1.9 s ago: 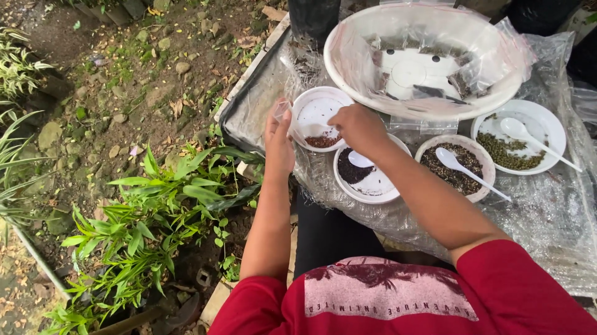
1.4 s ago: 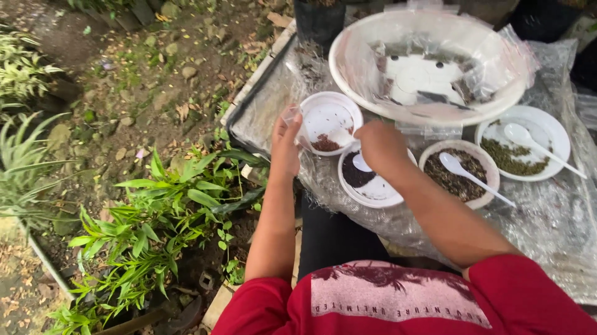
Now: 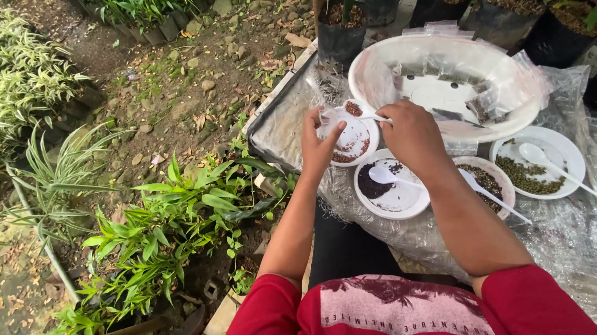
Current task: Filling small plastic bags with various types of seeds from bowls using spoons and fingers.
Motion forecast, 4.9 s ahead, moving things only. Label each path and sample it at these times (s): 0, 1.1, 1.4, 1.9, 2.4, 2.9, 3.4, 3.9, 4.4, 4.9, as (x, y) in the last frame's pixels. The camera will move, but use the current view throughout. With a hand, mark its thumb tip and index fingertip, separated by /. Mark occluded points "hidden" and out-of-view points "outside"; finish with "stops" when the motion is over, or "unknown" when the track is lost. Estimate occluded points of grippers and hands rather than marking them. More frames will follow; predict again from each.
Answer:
white plastic spoon: (369, 114) (369, 112) (372, 109) (362, 141) (362, 147) stops
small clear plastic bag: (327, 122) (346, 125) (345, 124) (328, 122) (358, 126) (360, 121) (364, 123) (366, 119) (366, 121) (364, 116)
left hand: (348, 122)/(325, 105) (366, 127)/(338, 106) (366, 126)/(337, 106) (314, 110)/(331, 95) (364, 152)/(356, 134) (358, 134)/(355, 130) (359, 133)/(359, 131) (357, 129)/(361, 127) (358, 129)/(361, 124) (355, 129)/(354, 119)
right hand: (384, 121)/(380, 114) (383, 119)/(379, 108) (383, 116)/(379, 105) (352, 141)/(353, 124) (363, 139)/(368, 135) (365, 134)/(366, 127) (365, 135)/(368, 131) (368, 127)/(369, 129) (373, 122)/(368, 123) (374, 124)/(372, 121)

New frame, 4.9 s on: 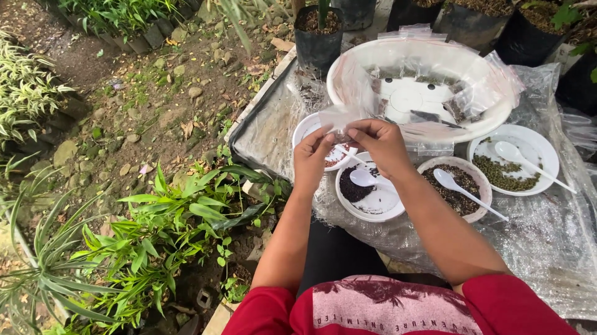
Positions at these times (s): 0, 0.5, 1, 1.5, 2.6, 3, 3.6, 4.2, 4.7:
small clear plastic bag: (340, 122) (377, 103) (373, 93) (355, 89) hidden hidden hidden hidden hidden
left hand: (332, 135)/(330, 125) (308, 133)/(302, 124) (307, 140)/(300, 125) (305, 143)/(302, 129) (309, 143)/(308, 137) stops
right hand: (351, 129)/(349, 126) (382, 106)/(380, 109) (389, 100)/(383, 80) (353, 72)/(369, 75) (456, 135)/(451, 120) (464, 156)/(462, 133) (464, 160)/(465, 131) stops

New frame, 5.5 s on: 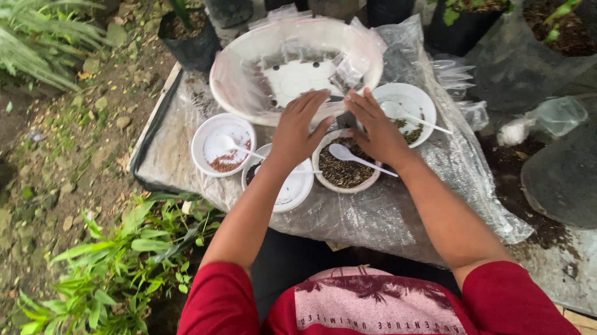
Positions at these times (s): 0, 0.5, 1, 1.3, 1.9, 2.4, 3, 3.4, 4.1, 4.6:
white plastic spoon: (360, 160) (360, 160) (360, 160) (360, 160) (360, 160) (356, 162) (349, 144) (355, 151) (362, 140) (357, 141)
small clear plastic bag: hidden (370, 52) (363, 38) (338, 94) (328, 148) (310, 158) (301, 157) (308, 153) (333, 147) (334, 148)
left hand: (332, 118)/(331, 92) (384, 77)/(366, 35) (377, 43)/(355, 14) (346, 101)/(334, 76) (345, 155)/(319, 126) (324, 159)/(299, 132) (302, 159)/(296, 136) (319, 159)/(302, 135) (350, 153)/(320, 131) (352, 152)/(322, 129)
right hand: (348, 131)/(344, 100) (350, 132)/(343, 101) (350, 132)/(344, 102) (349, 131)/(344, 102) (336, 151)/(333, 145) (353, 162)/(352, 156) (356, 141)/(349, 135) (361, 151)/(355, 146) (369, 139)/(362, 138) (364, 142)/(355, 143)

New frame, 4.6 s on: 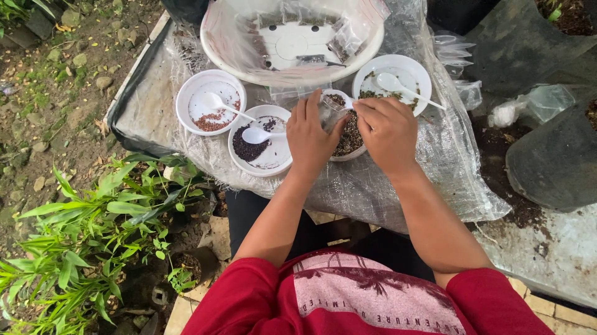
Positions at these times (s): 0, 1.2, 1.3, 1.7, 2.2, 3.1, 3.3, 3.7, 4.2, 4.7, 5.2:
white plastic spoon: (354, 105) (353, 119) (352, 122) hidden hidden (357, 124) stops
small clear plastic bag: (330, 113) (319, 108) (318, 112) (334, 112) (333, 110) (373, 81) (364, 34) (353, 36) (347, 36) stops
left hand: (347, 119)/(319, 91) (335, 115)/(316, 84) (316, 103)/(321, 79) (327, 113)/(329, 80) (335, 120)/(328, 109) (333, 121)/(337, 113) (340, 135)/(348, 127) (331, 137)/(339, 133) (333, 137)/(339, 136) (335, 137)/(340, 133) (339, 134)/(338, 121)
right hand: (362, 106)/(353, 106) (357, 124)/(354, 119) (349, 119)/(346, 110) (337, 127)/(340, 115) (339, 120)/(342, 113) (383, 76)/(385, 76) (377, 35)/(382, 39) (368, 41)/(360, 39) (354, 36)/(363, 32) (366, 17)/(357, 0) (385, 18)/outside

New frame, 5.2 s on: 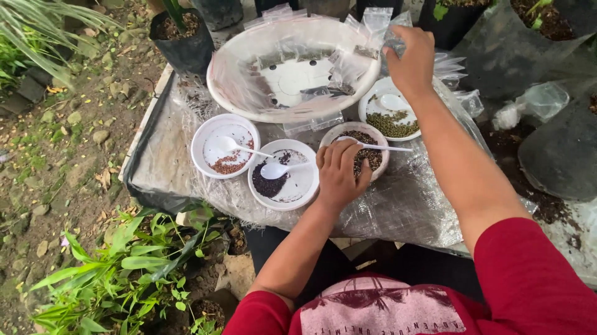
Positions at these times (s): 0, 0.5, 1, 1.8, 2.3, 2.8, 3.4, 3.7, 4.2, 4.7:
white plastic spoon: (372, 146) (372, 146) (372, 146) (370, 143) (364, 141) (366, 145) (367, 136) (370, 131) (393, 114) (386, 127)
small clear plastic bag: (376, 30) (360, 50) (347, 139) (322, 143) (321, 143) (322, 143) (326, 145) (332, 147) (345, 145) (348, 145)
left hand: (364, 158)/(361, 146) (362, 159)/(356, 144) (373, 152)/(324, 123) (346, 147)/(313, 120) (343, 149)/(314, 123) (347, 149)/(314, 123) (350, 152)/(317, 124) (358, 154)/(324, 123) (369, 151)/(336, 120) (373, 149)/(340, 119)
right hand: (385, 46)/(391, 26) (375, 59)/(371, 58) (361, 141)/(372, 129) (377, 147)/(375, 144) (373, 142)/(367, 142) (376, 151)/(373, 141) (384, 122)/(380, 122) (392, 115)/(388, 115) (422, 99)/(426, 95) (409, 125)/(417, 113)

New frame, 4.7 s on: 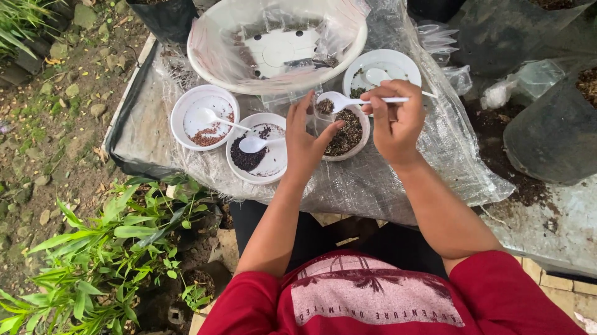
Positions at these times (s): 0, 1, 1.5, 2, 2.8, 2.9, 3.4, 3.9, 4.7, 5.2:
white plastic spoon: (360, 100) (356, 105) (350, 110) stops
small clear plastic bag: (321, 118) (301, 120) (315, 114) (337, 106) (332, 22) (330, 23) (319, 35) (324, 30) hidden hidden
small clear plastic bag: hidden hidden hidden hidden hidden hidden hidden outside (315, 85) (310, 116)
left hand: (343, 123)/(311, 91) (277, 110)/(297, 81) (309, 111)/(316, 86) (339, 128)/(324, 108) (338, 141)/(335, 123) (337, 140)/(333, 123) (336, 141)/(334, 124) (337, 139)/(334, 123) (339, 138)/(317, 106) (327, 124)/(295, 99)
right hand: (375, 97)/(383, 84) (370, 89)/(377, 77) (324, 135)/(327, 126) (352, 103)/(349, 100) (334, 30)/(343, 6) (336, 30)/(336, 9) (298, 43)/(327, 75) (356, 2)/outside (329, 81)/(342, 59) (316, 121)/(324, 107)

